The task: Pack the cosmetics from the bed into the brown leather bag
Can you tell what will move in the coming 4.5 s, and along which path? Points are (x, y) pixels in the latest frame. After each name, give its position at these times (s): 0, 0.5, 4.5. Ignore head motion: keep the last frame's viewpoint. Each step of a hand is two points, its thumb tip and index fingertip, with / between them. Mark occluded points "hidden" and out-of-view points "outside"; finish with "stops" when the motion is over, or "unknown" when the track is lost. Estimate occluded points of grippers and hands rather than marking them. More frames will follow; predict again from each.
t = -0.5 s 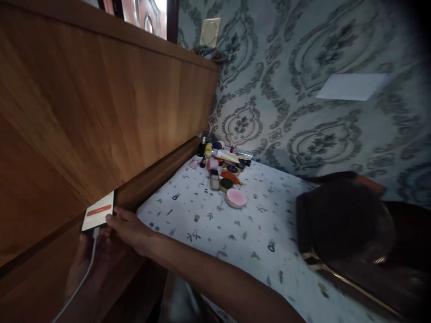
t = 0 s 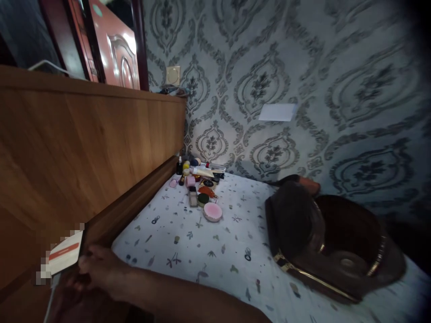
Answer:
smartphone with charging cable: (65, 254) hidden (90, 227)
right hand: (78, 270)/(73, 260) (365, 255)/(358, 224) unknown

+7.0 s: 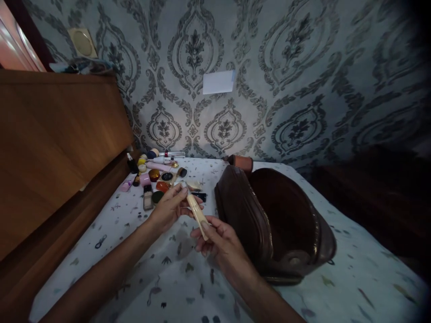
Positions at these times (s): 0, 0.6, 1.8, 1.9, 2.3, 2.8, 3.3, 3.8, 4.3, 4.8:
brown leather bag: (273, 224) (273, 224) (274, 235) (276, 235) (277, 236) (277, 237) (273, 236) (276, 239) (278, 238) (270, 235)
gold tube with silver cap: (197, 212) (244, 208) (318, 196) (322, 195) (310, 199) (300, 200) (297, 196) (305, 201) (308, 170) (299, 182)
left hand: (192, 187)/(189, 190) (218, 166)/(215, 167) (273, 218)/(281, 219) (272, 218)/(278, 218) (266, 219)/(276, 221) (268, 217)/(275, 221) (267, 222)/(282, 216) (268, 222)/(283, 216) (280, 169)/(279, 173) (283, 172)/(280, 174)
right hand: (201, 220)/(193, 220) (271, 248)/(252, 223) unknown

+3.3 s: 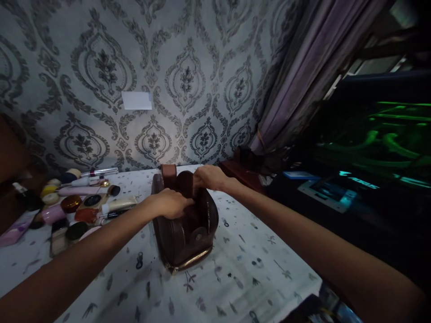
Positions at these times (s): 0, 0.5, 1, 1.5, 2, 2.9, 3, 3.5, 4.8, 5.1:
gold tube with silver cap: (195, 187) (196, 189) (188, 168) (187, 178) hidden hidden hidden hidden hidden (194, 189)
left hand: (182, 212)/(193, 204) (183, 212)/(194, 203) (183, 170)/(183, 173) (184, 172)/(183, 173) (193, 187)/(196, 186) (194, 188)/(195, 188) (194, 188)/(195, 185) (196, 187)/(197, 186) (187, 185)/(193, 188) (111, 159)/(120, 155)
right hand: (196, 186)/(196, 184) (197, 188)/(197, 188) (195, 166)/(196, 174) (203, 190)/(196, 174) (206, 189)/(199, 173) (204, 184)/(200, 176) (204, 185)/(200, 176) (205, 184)/(198, 184) (204, 184)/(196, 180) (199, 212)/(192, 201)

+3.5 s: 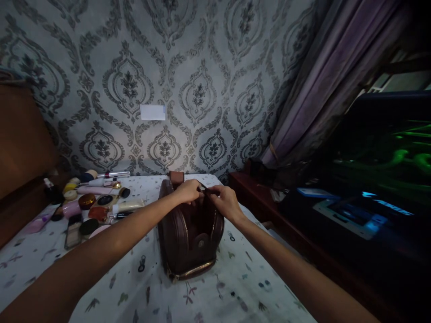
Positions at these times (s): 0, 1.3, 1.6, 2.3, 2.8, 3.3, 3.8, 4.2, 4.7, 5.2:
black tube with silver cap: (126, 215) (126, 215) (126, 215) (128, 196) (131, 176) (200, 193) (209, 195) (205, 195) (203, 189) (202, 181)
left hand: (202, 196)/(203, 195) (193, 193)/(200, 196) (127, 163)/(135, 160) unknown
right hand: (211, 194)/(204, 193) (210, 193)/(203, 189) (203, 219)/(197, 208) (134, 282)/(122, 285) (171, 286)/(149, 276) (215, 218)/(220, 198) (223, 218)/(220, 203) (212, 219)/(216, 201) (214, 220)/(214, 203) (217, 206)/(222, 193)

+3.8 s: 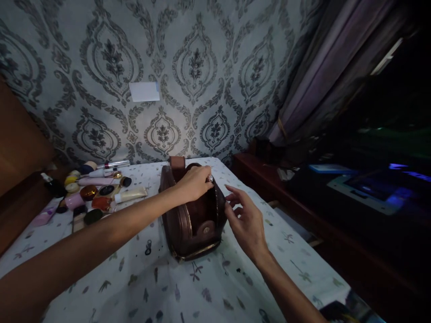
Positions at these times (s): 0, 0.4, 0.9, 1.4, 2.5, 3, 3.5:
black tube with silver cap: (211, 179) (207, 179) (206, 173) (206, 163) (220, 180) (213, 182) (207, 183)
left hand: (210, 184)/(210, 181) (206, 183)/(205, 183) (203, 185)/(201, 188) (198, 156)/(196, 155) (195, 201)/(202, 203) stops
right hand: (227, 202)/(224, 187) (215, 203)/(219, 184) (218, 204)/(217, 186) (220, 190)/(226, 176) (216, 175)/(215, 166) (203, 183)/(196, 175) (211, 180)/(210, 182)

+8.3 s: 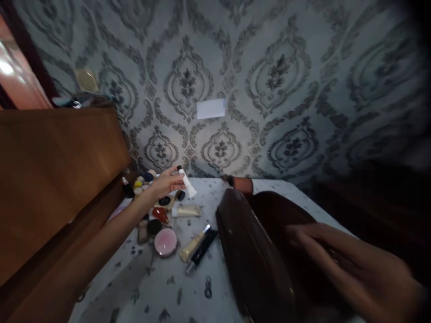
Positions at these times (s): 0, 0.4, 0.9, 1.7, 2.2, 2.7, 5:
brown leather bag: (276, 256) (276, 256) (309, 286) (309, 278) (282, 272) (289, 268) (280, 256)
white tube with black cap: (187, 182) (297, 212) (330, 233) (278, 262) (294, 240) (307, 220) hidden
left hand: (186, 175)/(181, 172) (272, 197)/(259, 188) (273, 245)/(262, 250) (229, 237)/(247, 239) (222, 239)/(237, 241) (229, 241)/(253, 241) (146, 222)/(151, 221)

